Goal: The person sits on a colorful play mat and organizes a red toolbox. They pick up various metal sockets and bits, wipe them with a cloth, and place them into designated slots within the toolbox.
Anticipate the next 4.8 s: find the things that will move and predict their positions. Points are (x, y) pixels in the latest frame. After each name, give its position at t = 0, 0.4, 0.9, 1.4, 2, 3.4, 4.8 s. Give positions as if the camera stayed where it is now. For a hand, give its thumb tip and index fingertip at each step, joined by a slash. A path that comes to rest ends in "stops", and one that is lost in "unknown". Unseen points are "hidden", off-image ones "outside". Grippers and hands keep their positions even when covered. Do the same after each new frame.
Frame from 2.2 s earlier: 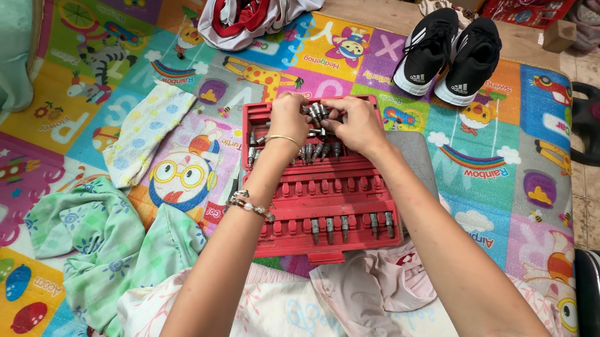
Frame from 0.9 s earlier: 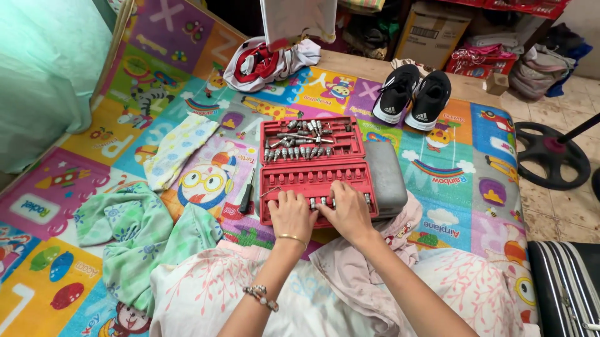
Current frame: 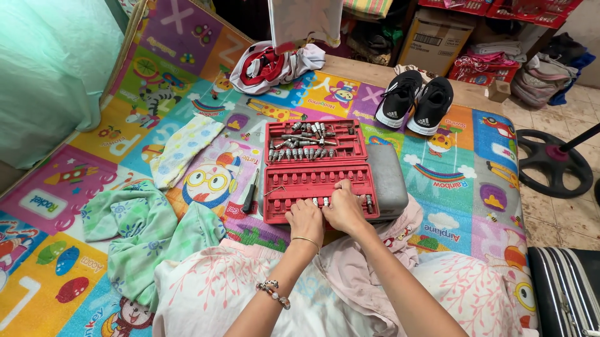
silver bit socket: (315, 201) (315, 200) (314, 200) hidden hidden hidden (315, 176)
silver bit socket: (326, 201) (326, 201) (326, 201) (326, 199) hidden (330, 191) (321, 188)
left hand: (313, 219)/(308, 208) (315, 215)/(306, 207) (315, 219)/(307, 208) (320, 201)/(312, 204) (319, 201)/(312, 201) (321, 195)/(309, 193) (310, 183)/(306, 186)
right hand: (325, 209)/(335, 209) (322, 214)/(334, 211) (323, 212)/(336, 215) (322, 203)/(336, 212) (324, 189)/(333, 199) (327, 196)/(329, 202) (320, 193)/(324, 197)

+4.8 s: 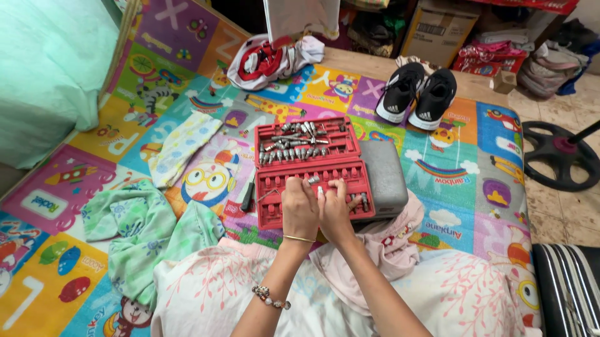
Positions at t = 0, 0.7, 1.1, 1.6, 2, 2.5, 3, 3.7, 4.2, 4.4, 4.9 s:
silver bit socket: (312, 180) (322, 140) (321, 128) (319, 128) (328, 127) stops
silver bit socket: (320, 191) (342, 133) (327, 124) (325, 128) (332, 127) stops
left hand: (307, 187)/(303, 190) (321, 138)/(316, 142) (324, 130)/(321, 133) (325, 135)/(325, 135) (280, 174)/(259, 161) (275, 187)/(262, 174) (335, 206)/(319, 200) (331, 211)/(325, 203) (331, 210)/(325, 203) (336, 207)/(326, 202) (337, 201)/(328, 205)
right hand: (318, 196)/(323, 200) (344, 138)/(348, 139) (328, 125)/(332, 125) (328, 127)/(333, 129) (346, 153)/(348, 146) (359, 183)/(359, 168) (354, 201)/(365, 200) (352, 209)/(361, 212) stops

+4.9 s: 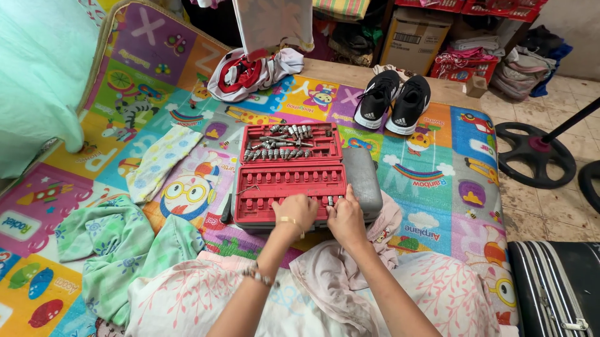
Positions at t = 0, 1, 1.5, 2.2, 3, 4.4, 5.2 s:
left hand: (312, 202)/(305, 207) (310, 199)/(308, 208) (311, 204)/(306, 208) (310, 200)/(306, 210) (310, 196)/(307, 205) (315, 132)/(311, 135) (325, 202)/(303, 169)

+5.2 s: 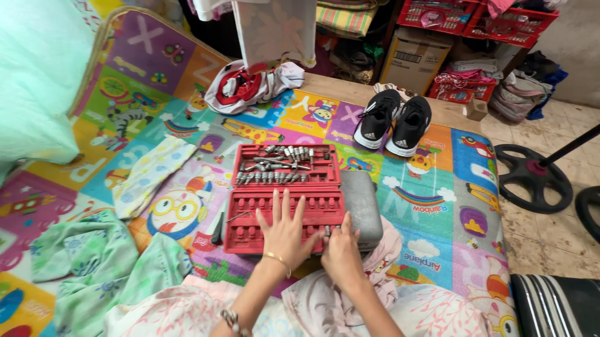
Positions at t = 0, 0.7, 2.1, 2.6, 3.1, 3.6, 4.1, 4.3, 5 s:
silver bit socket: (327, 231) (329, 236) (320, 155) (317, 156) (326, 155) stops
left hand: (320, 234)/(299, 197) (315, 251)/(294, 210) (325, 262)/(296, 214) (325, 264)/(297, 216) stops
right hand: (328, 242)/(335, 234) (329, 244)/(340, 251) (324, 163)/(333, 167) (321, 161)/(328, 164) (329, 158)/(334, 160) (334, 235)/(350, 234) (341, 253)/(344, 249) stops

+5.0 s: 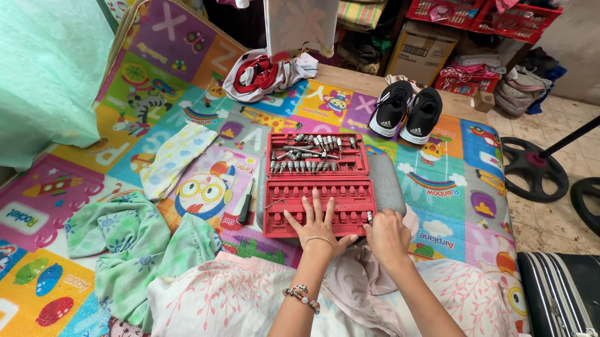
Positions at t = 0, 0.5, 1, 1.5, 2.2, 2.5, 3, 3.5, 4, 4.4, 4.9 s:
pale pink cloth: (361, 273) (361, 273) (361, 273) (361, 273) (361, 273) (361, 273) (361, 273) (361, 273) (361, 273) (367, 268) (497, 226)
silver bit socket: (369, 216) (371, 216) (373, 183) (375, 152) (360, 142) stops
right hand: (368, 227)/(377, 226) (370, 221)/(380, 217) (376, 216)/(386, 225) (381, 154)/(383, 157) (325, 159)/(327, 153) (270, 211)/(274, 202) (332, 148)/(330, 145) (347, 161)/(349, 160) (366, 278)/(362, 274) (359, 294)/(350, 284) (599, 185)/outside

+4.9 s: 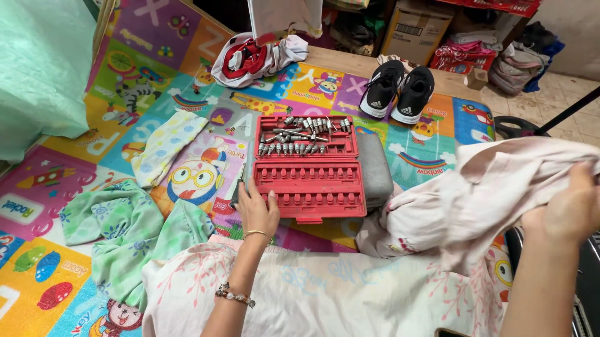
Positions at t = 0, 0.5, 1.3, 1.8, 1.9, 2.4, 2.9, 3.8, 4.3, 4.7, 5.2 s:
pale pink cloth: (473, 201) (357, 192) (363, 208) (343, 191) (340, 190) (334, 199) (337, 199) stops
left hand: (272, 193)/(250, 176) (303, 209)/(252, 171) (295, 224)/(249, 169) (286, 225)/(243, 172) (285, 224)/(244, 170) (282, 224)/(244, 170) (279, 229)/(246, 171) stops
right hand: (569, 157)/(571, 151) (343, 151)/(341, 144) (341, 191)/(339, 185) (271, 187)/(266, 182) (272, 189)/(264, 183) (271, 214)/(260, 210) (286, 217)/(268, 218) (293, 216)/(274, 216) (282, 217)/(273, 212) (274, 224)/(266, 218) (272, 224)/(261, 214)

